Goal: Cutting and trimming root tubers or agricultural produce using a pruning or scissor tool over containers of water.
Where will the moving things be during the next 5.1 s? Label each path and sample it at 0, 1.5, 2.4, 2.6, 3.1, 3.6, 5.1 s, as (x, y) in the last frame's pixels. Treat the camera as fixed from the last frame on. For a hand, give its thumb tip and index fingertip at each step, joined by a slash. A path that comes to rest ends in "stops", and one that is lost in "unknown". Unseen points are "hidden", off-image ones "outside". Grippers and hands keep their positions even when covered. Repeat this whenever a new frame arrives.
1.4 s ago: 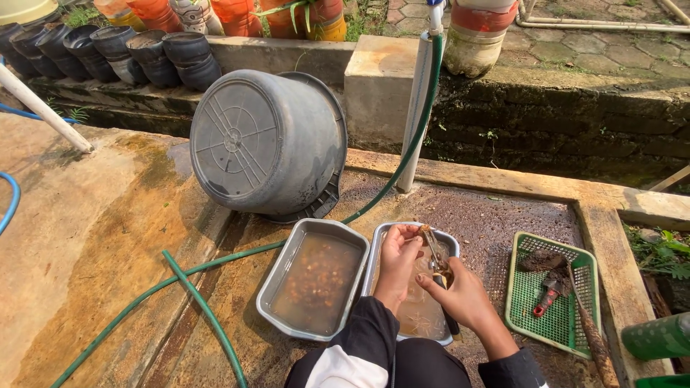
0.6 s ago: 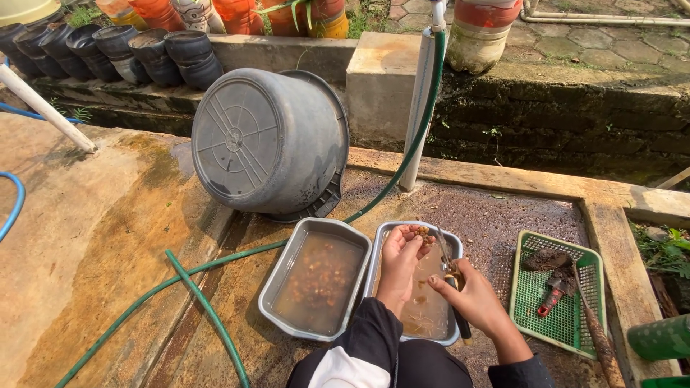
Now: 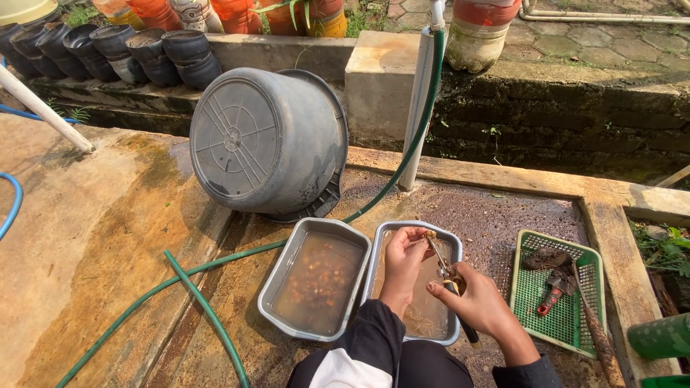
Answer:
pruning shears with black and yellow handles: (450, 280) (453, 282) (474, 242) (473, 241) (458, 247) (452, 249) (450, 278)
small brown root tuber: (429, 235) (428, 234) (442, 250) (442, 248) (436, 240) (436, 242) (425, 231)
left hand: (425, 241)/(427, 233) (428, 240)/(429, 232) (439, 248)/(444, 244) (435, 246)/(442, 241) (430, 243)/(434, 239) (436, 250)/(438, 245) (428, 237)/(429, 233)
right hand: (429, 287)/(453, 290) (434, 294)/(459, 298) (451, 249)/(457, 241) (456, 244)/(456, 238) (442, 254)/(448, 241) (440, 255)/(450, 251) (432, 285)/(457, 281)

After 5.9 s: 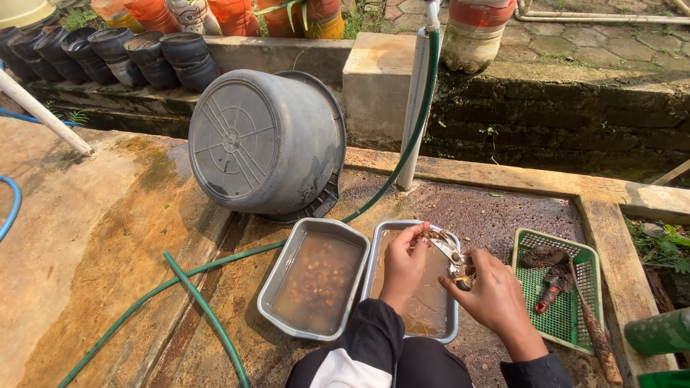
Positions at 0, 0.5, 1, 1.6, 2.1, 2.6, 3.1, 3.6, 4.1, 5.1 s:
pruning shears with black and yellow handles: (460, 273) (452, 278) (471, 263) (462, 270) (453, 246) (483, 281) (481, 274) (457, 247) (449, 188) (425, 202)
small brown root tuber: (427, 234) (432, 237) (426, 234) (403, 230) hidden hidden hidden hidden hidden hidden
small brown root tuber: hidden hidden hidden hidden hidden hidden hidden hidden (430, 195) (393, 160)
left hand: (425, 242)/(428, 222) (428, 246)/(428, 240) (421, 238)/(421, 226) (394, 232)/(402, 233) (323, 183)/(328, 188) (336, 165)/(345, 154) (350, 162)/(362, 154) (365, 160)/(378, 153) (423, 201)/(421, 195) (382, 163)/(382, 162)
right hand: (443, 283)/(466, 267) (433, 286)/(457, 281) (451, 262)/(458, 261) (446, 269)/(455, 267) (451, 258)/(456, 255) (446, 285)/(447, 280) (442, 273)/(449, 276) (443, 244)/(444, 244) (436, 181)/(436, 180) (414, 189)/(410, 193)

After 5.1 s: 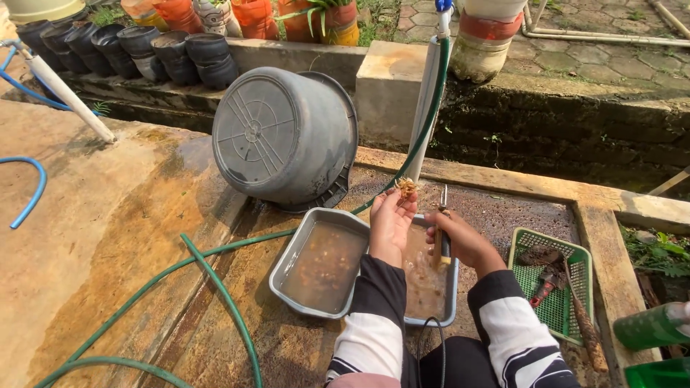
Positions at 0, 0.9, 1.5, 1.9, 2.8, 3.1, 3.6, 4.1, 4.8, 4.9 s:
pruning shears with black and yellow handles: (443, 228) (441, 253) (439, 253) (436, 258) (437, 257) stops
small brown root tuber: (406, 188) (412, 203) (413, 216) stops
left hand: (396, 191)/(395, 190) (417, 212)/(412, 199) (414, 222)/(411, 208) (412, 221)/(416, 213) (410, 220)/(414, 212) (415, 221)/(421, 212) (412, 220)/(413, 217) (421, 221)/(423, 215) (413, 217)/(422, 211) (411, 215)/(419, 210)
right hand: (431, 216)/(427, 220) (426, 266)/(450, 240) (425, 266)/(454, 242) (421, 273)/(444, 252) (423, 270)/(442, 253) (425, 270)/(441, 264) (421, 268)/(443, 251) (425, 264)/(450, 270) (423, 269)/(445, 270) (425, 267)/(443, 269)

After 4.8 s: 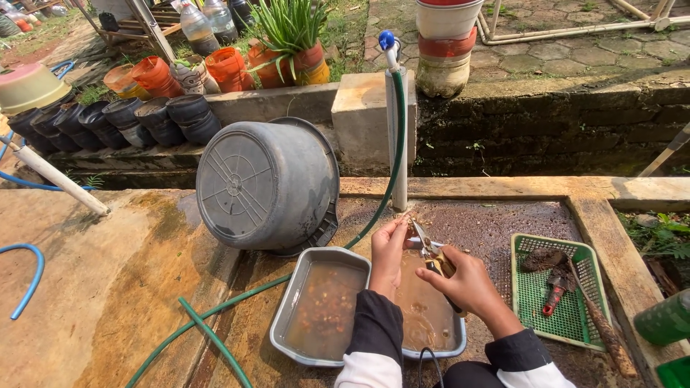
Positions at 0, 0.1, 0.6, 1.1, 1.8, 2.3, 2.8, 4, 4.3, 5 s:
pruning shears with black and yellow handles: (432, 260) (433, 258) (431, 263) (428, 262) (432, 263) (437, 257) (438, 266) (472, 232) (462, 230) (472, 234)
small brown root tuber: (406, 222) (410, 222) (411, 219) (419, 215) (419, 216) (417, 218) (411, 220) (436, 227) (436, 230) (429, 231)
left hand: (406, 222)/(414, 216) (403, 221)/(412, 215) (404, 222)/(403, 216) (420, 226)/(418, 214) (416, 226)/(415, 208) (414, 225)/(415, 209) (414, 225)/(410, 209) (432, 231)/(433, 227) stops
right hand: (418, 273)/(439, 274) (420, 271)/(438, 272) (418, 272)/(438, 268) (417, 270)/(436, 264) (416, 270)/(438, 256) (420, 265)/(441, 266) (425, 275)/(443, 271) (451, 231)/(453, 226) (442, 239)/(446, 226) (455, 235)/(458, 230)

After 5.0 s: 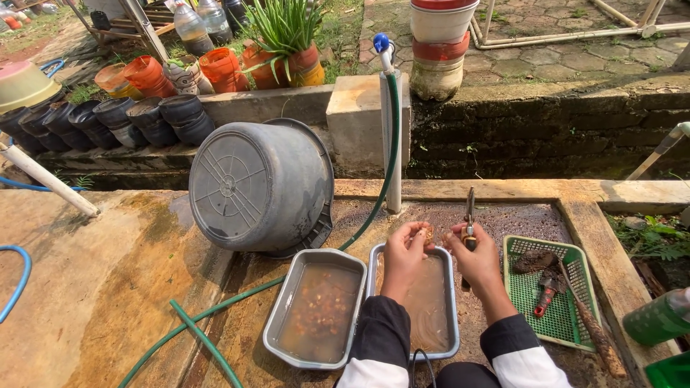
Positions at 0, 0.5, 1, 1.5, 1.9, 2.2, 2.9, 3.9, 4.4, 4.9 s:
pruning shears with black and yellow handles: (469, 236) (434, 259) (435, 256) (437, 260) (439, 259) stops
small brown root tuber: (426, 233) (406, 222) (408, 225) (406, 220) (413, 222) stops
left hand: (425, 233)/(430, 226) (403, 224)/(403, 212) (405, 225)/(405, 213) (405, 224)/(406, 212) (415, 226)/(414, 217) (415, 226)/(414, 216) (414, 228)/(416, 218) (414, 226)/(414, 214) (413, 224)/(418, 215) (408, 225)/(412, 216)
right hand: (452, 237)/(455, 232) (418, 266)/(438, 251) (417, 264)/(441, 262) (419, 267)/(442, 255) (420, 264)/(445, 260) (420, 260)/(442, 262) (421, 266)/(448, 261) (422, 264)/(442, 253) (422, 264)/(438, 263) (422, 261)/(440, 260)

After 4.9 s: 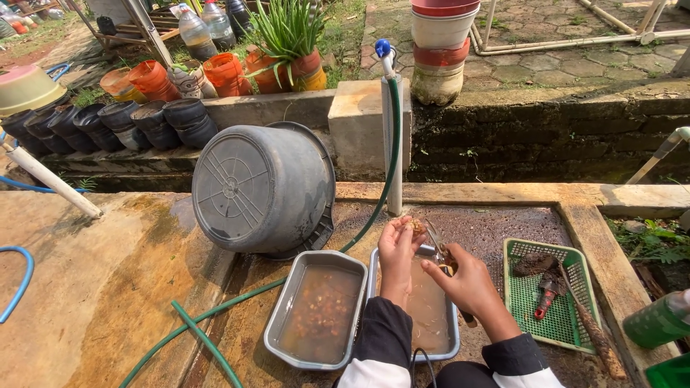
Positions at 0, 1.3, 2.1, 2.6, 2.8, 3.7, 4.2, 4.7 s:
pruning shears with black and yellow handles: (444, 261) (453, 244) (478, 244) (469, 246) (467, 247) (478, 249) (469, 265) (441, 316)
small brown root tuber: (416, 225) (438, 238) (438, 239) (444, 240) (444, 242) (449, 252) (386, 240) hidden
left hand: (408, 228)/(412, 219) (440, 243)/(438, 243) (432, 236)/(435, 235) (439, 241)/(439, 237) (441, 243)/(442, 239) (444, 252)/(450, 247) (378, 236)/(382, 235) (317, 227)/(314, 221)
right hand: (423, 264)/(441, 262) (444, 244)/(452, 240) (462, 246)/(464, 237) (446, 247)/(455, 236) (447, 249)/(454, 238) (457, 250)/(460, 245) (453, 269)/(453, 267) (439, 323)/(450, 315)

